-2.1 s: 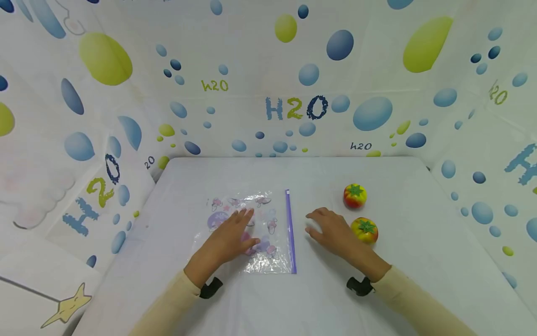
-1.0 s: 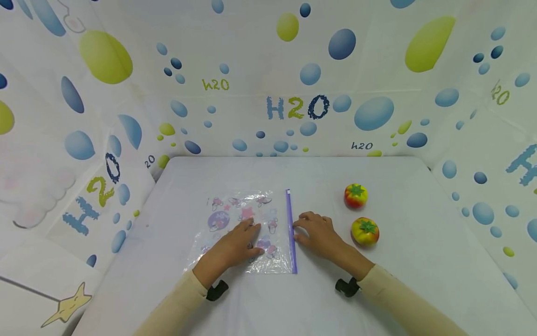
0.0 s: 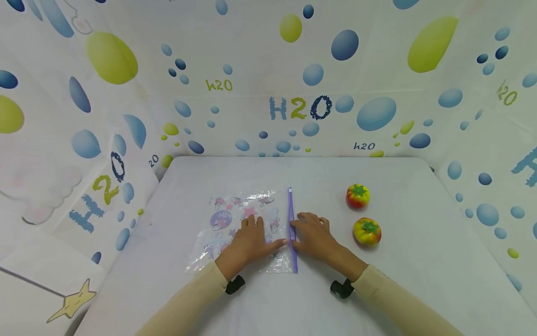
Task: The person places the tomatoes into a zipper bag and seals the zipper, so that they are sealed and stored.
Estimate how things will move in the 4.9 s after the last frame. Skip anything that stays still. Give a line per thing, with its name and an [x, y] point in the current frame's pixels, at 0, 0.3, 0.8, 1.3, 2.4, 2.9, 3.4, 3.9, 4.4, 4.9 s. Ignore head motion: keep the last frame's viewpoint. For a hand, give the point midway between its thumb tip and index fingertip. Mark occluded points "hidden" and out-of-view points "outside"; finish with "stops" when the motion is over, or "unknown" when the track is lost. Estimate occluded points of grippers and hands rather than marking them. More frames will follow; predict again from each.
left hand: [266, 230] [268, 230] [269, 229] [267, 230] [255, 232] [250, 237] [251, 239] [253, 238] stops

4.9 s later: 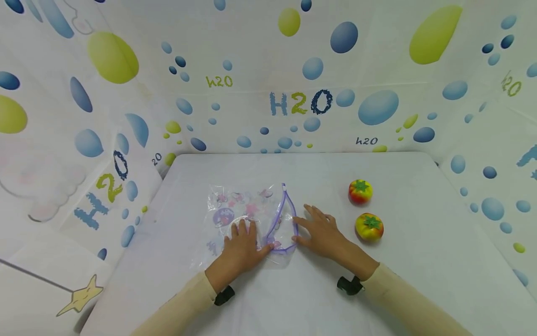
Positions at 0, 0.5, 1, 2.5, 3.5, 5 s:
yellow-red tomato with green top: [369, 228] [369, 228] hidden [370, 227] [369, 227] [352, 221]
right hand: [286, 229] [304, 213] [326, 206] [367, 226] [365, 227] [350, 220]

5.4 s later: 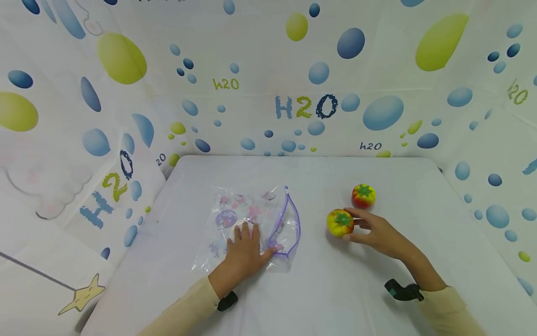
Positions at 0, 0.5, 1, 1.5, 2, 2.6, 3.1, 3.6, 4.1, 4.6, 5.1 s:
yellow-red tomato with green top: [340, 223] [316, 224] [301, 224] [291, 225] [287, 224] [280, 221] [274, 217] [269, 216] [266, 216] [262, 211] [259, 205]
right hand: [338, 223] [314, 223] [297, 224] [287, 225] [282, 223] [275, 220] [273, 221] [268, 219] [266, 221] [265, 225] [262, 220]

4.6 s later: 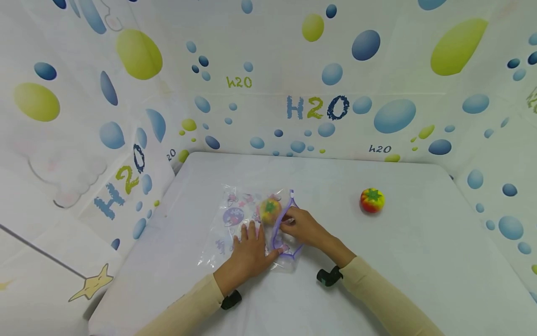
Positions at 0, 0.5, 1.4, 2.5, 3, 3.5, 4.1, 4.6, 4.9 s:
right hand: [273, 224] [270, 219] [271, 217] [296, 211] [327, 196] [350, 190] [365, 197] stops

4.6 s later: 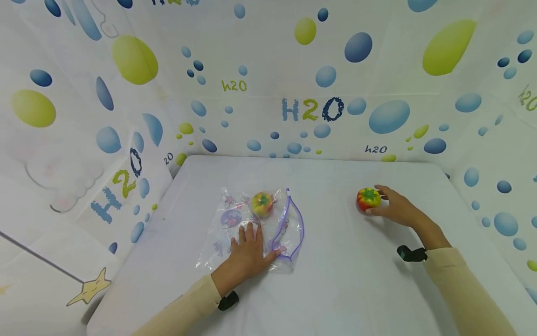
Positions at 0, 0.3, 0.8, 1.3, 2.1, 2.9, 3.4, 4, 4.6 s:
red-yellow tomato with green top: [368, 200] [368, 200] [369, 200] [368, 199] [357, 199] [336, 206] [322, 215] [306, 222] [298, 226]
right hand: [364, 199] [363, 200] [364, 200] [363, 199] [352, 199] [332, 207] [318, 214] [302, 221] [294, 225]

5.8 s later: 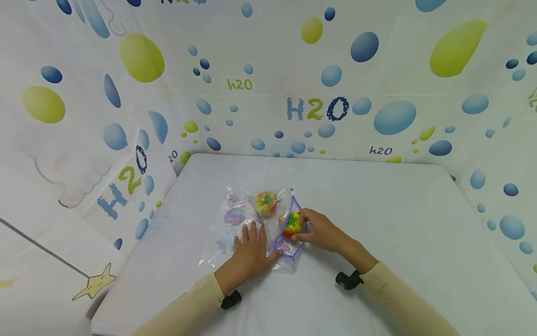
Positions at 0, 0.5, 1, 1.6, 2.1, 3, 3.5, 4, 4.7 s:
red-yellow tomato with green top: [291, 224] [284, 221] [280, 220] [278, 220] [276, 219] [279, 219] [284, 218] stops
left hand: [265, 239] [265, 239] [265, 239] [267, 238] [266, 238] [267, 237] [267, 235] [267, 232] [272, 192]
right hand: [290, 231] [288, 230] [284, 231] [282, 234] [280, 236] [284, 234] [294, 231] [306, 232] [304, 254]

